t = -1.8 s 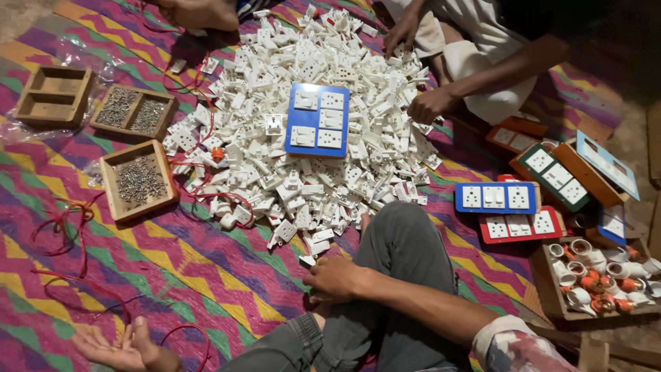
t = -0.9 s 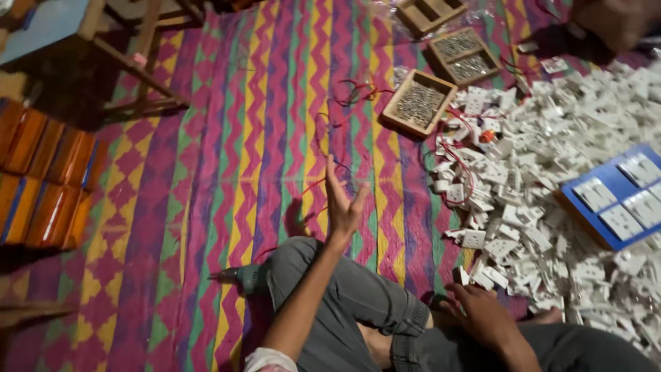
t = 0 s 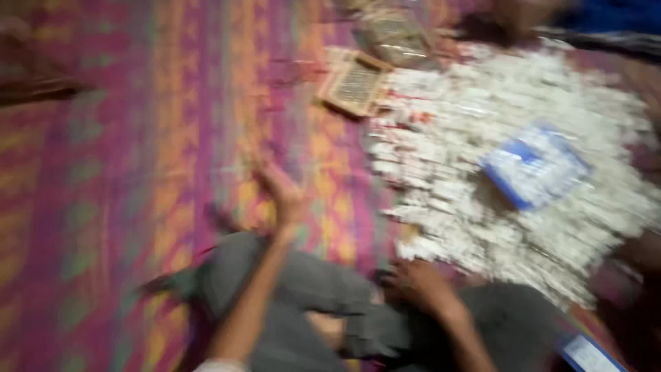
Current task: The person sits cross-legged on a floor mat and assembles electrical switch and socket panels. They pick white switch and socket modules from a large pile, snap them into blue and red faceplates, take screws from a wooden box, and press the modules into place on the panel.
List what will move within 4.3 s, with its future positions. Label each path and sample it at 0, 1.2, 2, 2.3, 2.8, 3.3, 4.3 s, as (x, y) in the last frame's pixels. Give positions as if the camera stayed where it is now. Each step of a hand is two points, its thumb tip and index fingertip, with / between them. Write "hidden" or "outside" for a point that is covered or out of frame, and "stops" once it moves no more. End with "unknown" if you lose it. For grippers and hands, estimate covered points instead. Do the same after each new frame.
white indicator module with red window: (403, 252) (403, 252) (403, 252) (403, 252) (409, 245) (414, 239) (434, 231)
left hand: (302, 170)/(267, 153) (296, 174)/(244, 145) (329, 233)/(325, 204) (330, 238)/(326, 208) (331, 237)/(325, 208) (324, 237)/(320, 208) (318, 235)/(313, 209)
right hand: (392, 282)/(394, 266) (378, 281)/(383, 265) (391, 281)/(402, 252) (391, 278)/(398, 258) (388, 276)/(386, 263) (417, 242)/(410, 232) (422, 246)/(432, 218)

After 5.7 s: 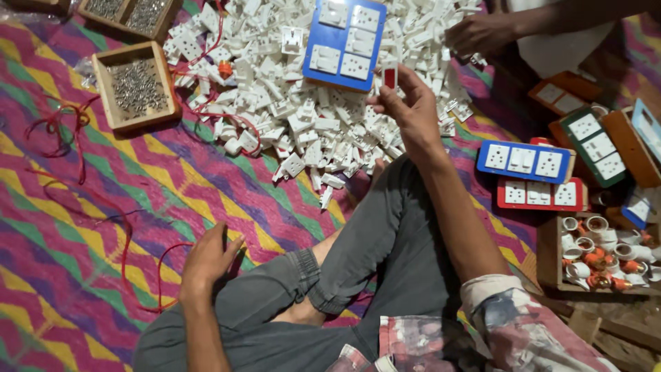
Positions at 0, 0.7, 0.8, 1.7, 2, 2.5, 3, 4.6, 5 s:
white indicator module with red window: (389, 80) (382, 86) (354, 123) hidden hidden hidden hidden hidden hidden
light blue faceplate with sockets and switches: (649, 132) hidden hidden hidden hidden hidden hidden hidden (250, 156)
shallow wooden switchboard box: (630, 151) hidden hidden hidden hidden hidden hidden hidden (337, 203)
left hand: (242, 238)/(223, 223) (251, 234)/(228, 218) (251, 234)/(228, 218) (254, 232)/(230, 214) (256, 232)/(237, 219) (240, 240)/(223, 223) (207, 246)/(193, 228) (216, 234)/(201, 214) (179, 227)/(195, 203)
right hand: (384, 88)/(382, 68) (380, 105)/(373, 85) (370, 133)/(354, 117) (348, 147)/(342, 130) (346, 168)/(343, 149) (331, 174)/(331, 153) (293, 183)/(300, 162) unknown

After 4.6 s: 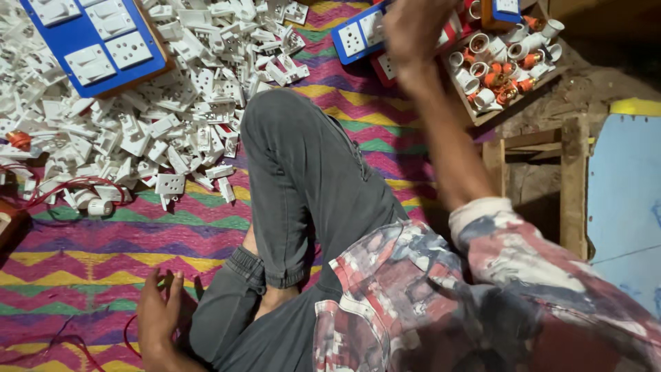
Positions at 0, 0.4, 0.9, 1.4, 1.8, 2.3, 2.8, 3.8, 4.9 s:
light blue faceplate with sockets and switches: hidden (94, 220) (162, 222) (188, 211) (182, 215) (181, 206) stops
shallow wooden switchboard box: hidden (154, 241) (150, 281) (164, 262) (152, 268) stops
left hand: (180, 273)/(157, 265) (133, 297)/(135, 266) (175, 255)/(164, 245) (186, 239)/(166, 245) (183, 231)/(147, 253) (167, 245)/(151, 237) (178, 246)/(146, 242) stops

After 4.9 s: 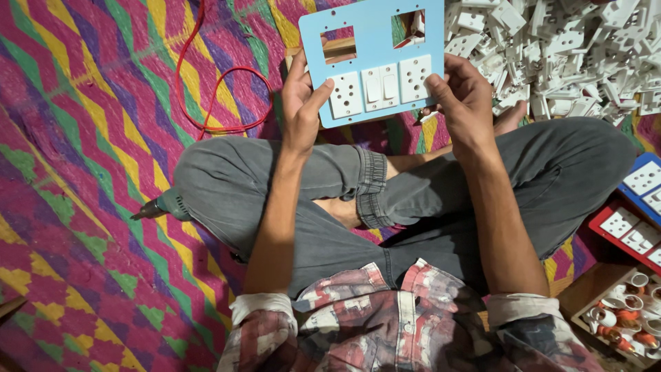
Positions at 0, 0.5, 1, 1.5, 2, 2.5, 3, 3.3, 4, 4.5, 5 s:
light blue faceplate with sockets and switches: (374, 60) (375, 59) (543, 1) (549, 1) outside outside outside outside outside (493, 2) (501, 11)
shallow wooden switchboard box: (346, 79) (346, 79) (346, 79) (346, 79) (330, 63) (319, 51) (308, 52) (306, 56) (329, 67) (338, 74) (338, 74)
small white switch module: hidden hidden (318, 69) (318, 69) (305, 72) (294, 74) (304, 86) (309, 86) (355, 81) (366, 90) (366, 90)
small white switch module: hidden hidden (348, 70) (348, 70) (348, 70) (302, 44) (288, 66) (288, 69) (326, 89) (344, 88) (354, 74)
left hand: (331, 81)/(319, 40) (329, 78)/(322, 39) (241, 59)/(248, 32) (252, 59)/(263, 41) unknown
right hand: (431, 76)/(431, 59) (431, 75)/(432, 58) (578, 44)/(574, 28) (583, 48)/(577, 36) (571, 46)/(569, 32) (552, 46)/(551, 31) (535, 49)/(534, 36) (524, 50)/(522, 38) (527, 46)/(527, 32) (537, 48)/(536, 35) (547, 56)/(546, 43)

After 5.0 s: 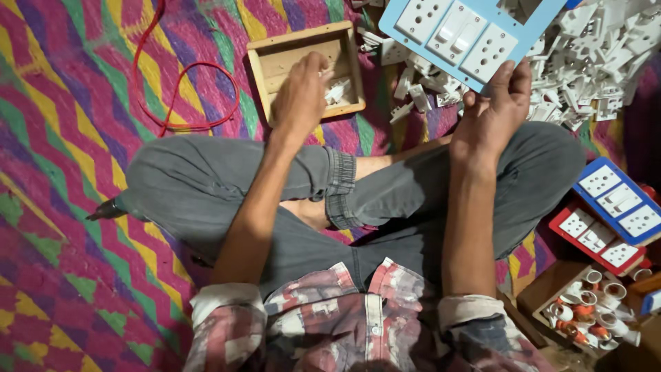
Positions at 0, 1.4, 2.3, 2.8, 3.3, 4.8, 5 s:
light blue faceplate with sockets and switches: (471, 17) (508, 16) (505, 6) (505, 1) (459, 5) (356, 38) (353, 40)
left hand: (330, 79)/(321, 68) (339, 101)/(346, 92) (342, 92)/(342, 89) (324, 59)/(330, 54) outside (300, 66)/(295, 47) (301, 67)/(296, 56)
right hand: (514, 64)/(514, 51) (548, 68)/(550, 52) (539, 63)/(537, 53) (534, 64)/(534, 53) (500, 65)/(500, 57) (405, 81)/(410, 46) (407, 77)/(411, 45)

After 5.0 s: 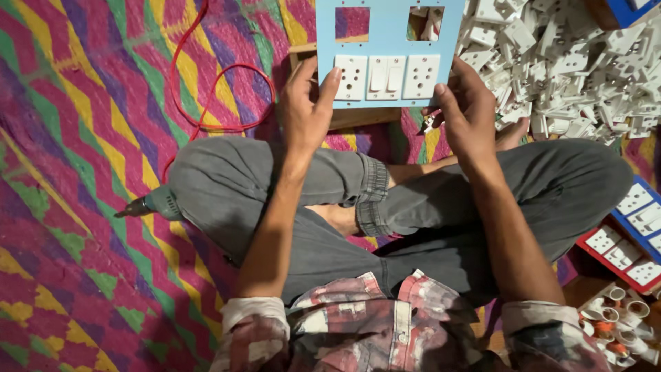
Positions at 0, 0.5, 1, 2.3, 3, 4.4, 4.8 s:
light blue faceplate with sockets and switches: (388, 46) (351, 81) (350, 79) (350, 77) (350, 75) hidden (364, 66)
left hand: (336, 72)/(330, 60) (313, 96)/(289, 102) (331, 91)/(298, 87) (302, 101)/(298, 90) (305, 96)/(301, 94) (362, 151)/(355, 136) (336, 76)/(303, 51)
right hand: (439, 86)/(445, 54) (404, 108)/(423, 72) (390, 122)/(406, 82) (396, 125)/(405, 80) (392, 118)/(407, 83) unknown

